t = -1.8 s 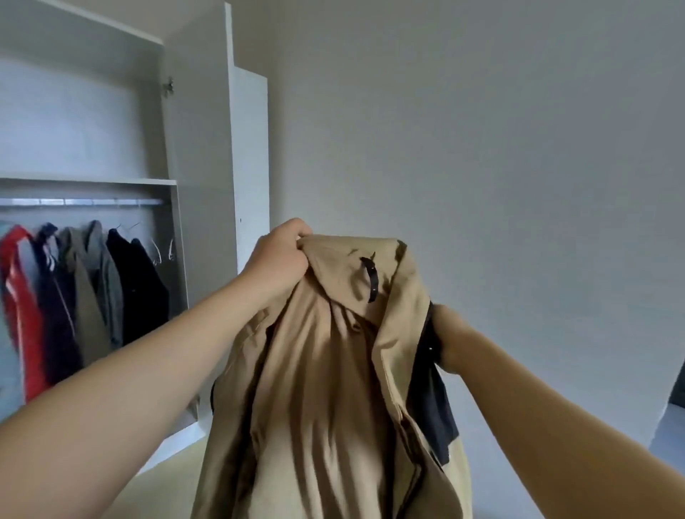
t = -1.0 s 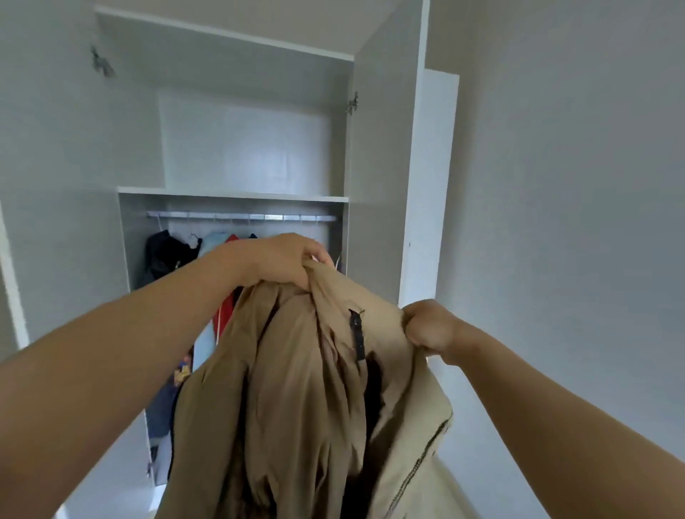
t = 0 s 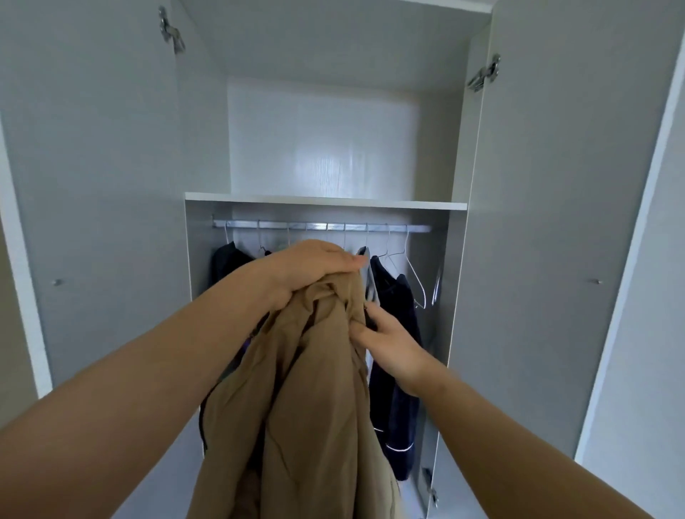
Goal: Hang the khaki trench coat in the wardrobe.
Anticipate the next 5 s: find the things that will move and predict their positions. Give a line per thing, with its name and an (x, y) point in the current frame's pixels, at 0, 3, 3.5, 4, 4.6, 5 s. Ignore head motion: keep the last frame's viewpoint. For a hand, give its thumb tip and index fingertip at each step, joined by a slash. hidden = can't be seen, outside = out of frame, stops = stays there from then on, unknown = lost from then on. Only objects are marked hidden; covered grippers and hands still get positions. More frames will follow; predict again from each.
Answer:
khaki and black trench coat: (305, 412) hidden hidden (319, 387) (297, 382) (311, 381)
white wire hanger: (412, 276) (407, 272) (411, 292) (416, 350) (401, 355) (412, 358)
right hand: (340, 322)/(331, 313) (415, 284)/(415, 286) (402, 315)/(405, 324) (405, 322)/(404, 338) (417, 305)/(419, 323) (426, 314)/(431, 331)

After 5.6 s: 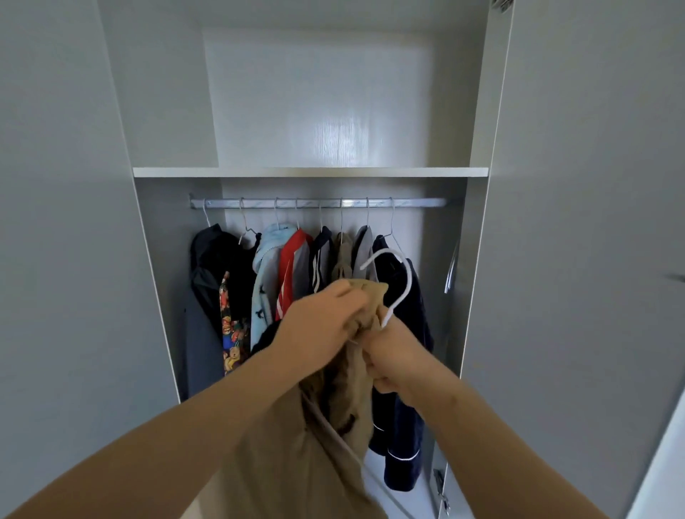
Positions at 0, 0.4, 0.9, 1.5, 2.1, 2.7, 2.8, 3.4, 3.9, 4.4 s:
khaki and black trench coat: (300, 439) (322, 410) (314, 387) (268, 336) (241, 352) (298, 366) (317, 358) (324, 387) (331, 388) (340, 383)
white wire hanger: (377, 337) (391, 342) (408, 296) (344, 189) (291, 236) (340, 271) (344, 264) (323, 288) (344, 258) (368, 246)
left hand: (344, 316)/(361, 308) (342, 375)/(343, 348) (368, 283)/(358, 246) (293, 165)/(274, 140) (224, 223)/(212, 202) (304, 274)/(284, 265) (309, 278)/(293, 271) (303, 267)/(295, 242) (304, 271)/(301, 263) (338, 261)/(310, 275)
right hand: (351, 325)/(348, 312) (375, 315)/(372, 295) (385, 261)/(393, 224) (361, 327)/(380, 306) (389, 292)/(390, 310) (381, 238)/(380, 255) (369, 227)/(368, 244) (355, 297)/(362, 285) (371, 265)/(388, 256) (378, 229)/(374, 241)

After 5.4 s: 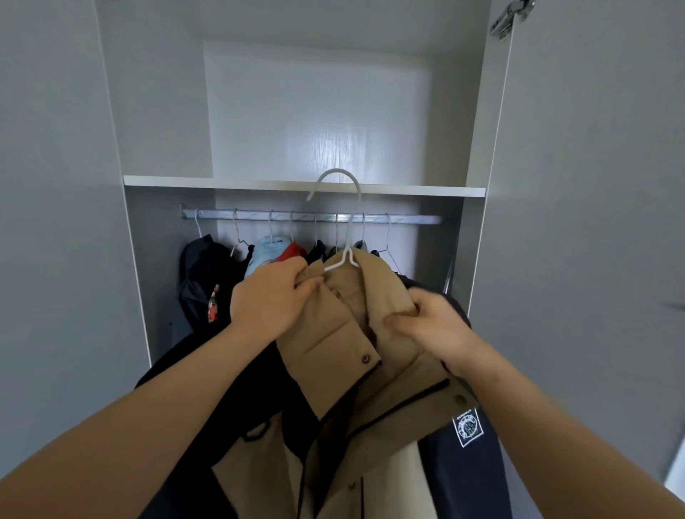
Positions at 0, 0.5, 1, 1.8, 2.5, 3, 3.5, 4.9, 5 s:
khaki and black trench coat: (337, 401) (317, 398) (374, 427) (577, 473) (461, 344) (408, 304) (419, 298) (412, 291) (411, 292)
white wire hanger: (348, 257) (355, 259) (390, 300) (550, 360) (468, 304) (425, 277) (431, 271) (413, 234) (413, 234)
navy top with white piping on a hanger: (386, 275) (386, 275) (386, 275) (386, 275) (402, 310) (381, 285) (375, 287) (381, 282) (381, 283)
left hand: (320, 265)/(297, 285) (322, 269)/(295, 289) (361, 314)/(338, 323) (441, 335)/(448, 339) (422, 298)/(426, 291) (410, 281)/(416, 273) (381, 280)/(374, 283) (386, 265)/(383, 259) (387, 266)/(385, 257)
right hand: (382, 317)/(392, 317) (399, 270)/(390, 263) (413, 321)/(429, 344) (566, 394)/(552, 398) (481, 338)/(469, 339) (436, 308)/(426, 309) (440, 296)/(430, 294) (412, 254)/(415, 260) (411, 258)/(414, 261)

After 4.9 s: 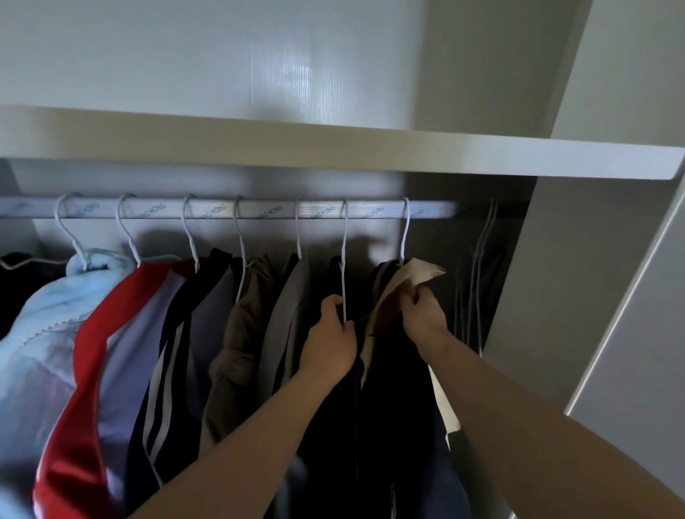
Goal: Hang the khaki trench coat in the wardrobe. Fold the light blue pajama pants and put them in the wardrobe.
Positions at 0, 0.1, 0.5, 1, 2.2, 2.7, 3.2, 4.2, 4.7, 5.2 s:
khaki and black trench coat: (407, 401) (406, 407) (399, 471) outside hidden hidden hidden hidden hidden hidden
navy top with white piping on a hanger: (330, 423) (329, 430) (313, 501) outside hidden hidden hidden hidden hidden hidden
left hand: (347, 316)/(342, 297) (349, 321)/(345, 295) (346, 364)/(326, 325) outside unknown
right hand: (401, 285)/(404, 292) (399, 295)/(404, 295) (397, 361)/(399, 346) outside unknown

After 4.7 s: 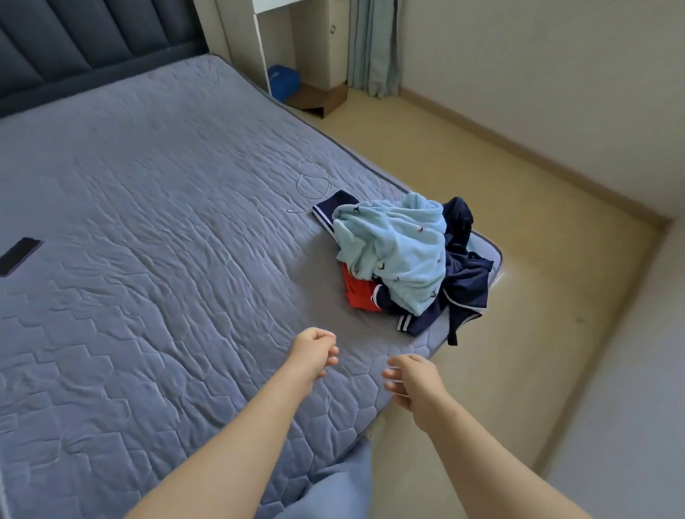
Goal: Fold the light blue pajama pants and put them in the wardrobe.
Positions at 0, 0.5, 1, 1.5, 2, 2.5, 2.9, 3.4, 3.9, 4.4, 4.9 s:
light blue pajama pants: (394, 246) (394, 246) (394, 246) (396, 234) (371, 211) (266, 107) outside outside outside outside (113, 32)
left hand: (330, 336)/(336, 336) (361, 243)/(370, 240) (379, 270)/(385, 266) (374, 289)/(379, 281) (328, 218)/(325, 205) outside outside outside outside outside outside
right hand: (393, 367)/(396, 362) (422, 261)/(420, 261) (410, 276)/(405, 267) (406, 277)/(398, 274) (355, 180)/(348, 176) outside outside unknown

